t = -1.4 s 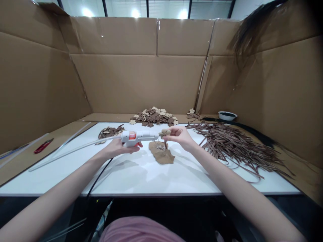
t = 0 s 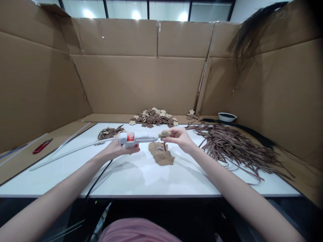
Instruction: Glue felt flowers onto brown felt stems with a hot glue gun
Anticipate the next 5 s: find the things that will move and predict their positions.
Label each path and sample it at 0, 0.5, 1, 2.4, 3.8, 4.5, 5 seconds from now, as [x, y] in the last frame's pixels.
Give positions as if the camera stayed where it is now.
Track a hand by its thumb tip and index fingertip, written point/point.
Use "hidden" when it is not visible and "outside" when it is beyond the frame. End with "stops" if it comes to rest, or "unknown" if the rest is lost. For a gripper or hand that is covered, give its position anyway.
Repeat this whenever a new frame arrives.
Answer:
white hot glue gun: [134, 139] [134, 139] [133, 137] [133, 150] [131, 154] stops
beige felt flower with brown stem: [164, 134] [164, 135] [164, 133] [172, 133] [171, 135] [162, 133] [157, 134]
small beige felt flower: [141, 139] [141, 139] [141, 139] [141, 139] [143, 136] [153, 134] [154, 132]
left hand: [139, 149]/[135, 148] [139, 149]/[135, 148] [137, 149]/[139, 146] [133, 161]/[134, 158] [147, 137]/[143, 135] [154, 135]/[153, 133] [155, 135]/[154, 133]
right hand: [164, 141]/[164, 135] [165, 141]/[163, 134] [165, 140]/[165, 135] [172, 138]/[172, 135] [170, 139]/[171, 137] [163, 139]/[164, 130] [155, 138]/[158, 127]

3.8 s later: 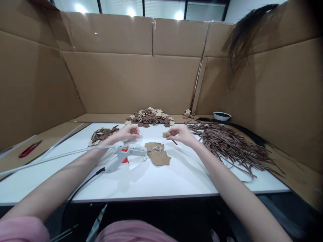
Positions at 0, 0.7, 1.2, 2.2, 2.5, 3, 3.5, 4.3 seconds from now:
beige felt flower with brown stem: [167, 135] [158, 133] [153, 134] [150, 134] stops
small beige felt flower: [138, 136] [148, 134] [149, 132] [147, 131] stops
left hand: [142, 137]/[138, 135] [150, 135]/[149, 133] [150, 135]/[150, 133] [150, 133]/[148, 128] [150, 134]/[148, 128] [149, 134]/[146, 129] [147, 135]/[144, 129] [148, 134]/[143, 129]
right hand: [166, 139]/[167, 137] [158, 139]/[160, 130] [150, 138]/[154, 127] [152, 141]/[155, 130] [152, 140]/[154, 132] [150, 141]/[153, 133] stops

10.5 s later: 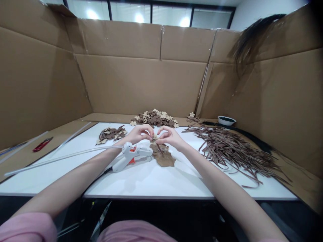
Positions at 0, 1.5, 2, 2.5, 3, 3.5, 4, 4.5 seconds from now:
beige felt flower with brown stem: [155, 137] [157, 135] [158, 135] [164, 133] [176, 127] [194, 127] [183, 121] [167, 124]
right hand: [157, 143]/[159, 135] [158, 141]/[161, 134] [159, 140]/[162, 133] [164, 136]/[168, 130] [177, 131]/[180, 127] [193, 126]/[198, 125] [182, 122]/[188, 119] [169, 128]/[172, 120]

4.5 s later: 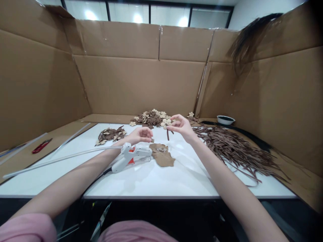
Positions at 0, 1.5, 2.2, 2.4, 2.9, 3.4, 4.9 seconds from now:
beige felt flower with brown stem: [166, 124] [164, 126] [161, 129] [158, 132] [156, 134] stops
left hand: [153, 142]/[151, 136] [155, 140]/[153, 139] [154, 138]/[153, 134] [154, 132]/[155, 126] [155, 136]/[155, 127] [154, 134]/[155, 127] [154, 137]/[155, 130]
right hand: [168, 128]/[171, 120] [166, 129]/[169, 122] [165, 135]/[165, 125] [160, 138]/[161, 129] [157, 140]/[158, 131] stops

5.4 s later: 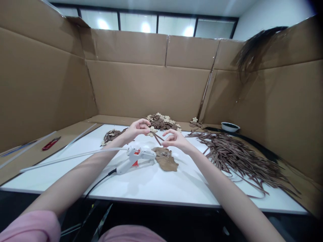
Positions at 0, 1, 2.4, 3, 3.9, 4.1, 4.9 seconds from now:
beige felt flower with brown stem: [153, 131] [120, 135] hidden hidden hidden hidden hidden
left hand: [150, 131]/[150, 125] [120, 120]/[120, 119] [139, 128]/[139, 128] [154, 152]/[152, 150] [160, 142]/[157, 144] [159, 143]/[157, 144] [156, 138]/[154, 140]

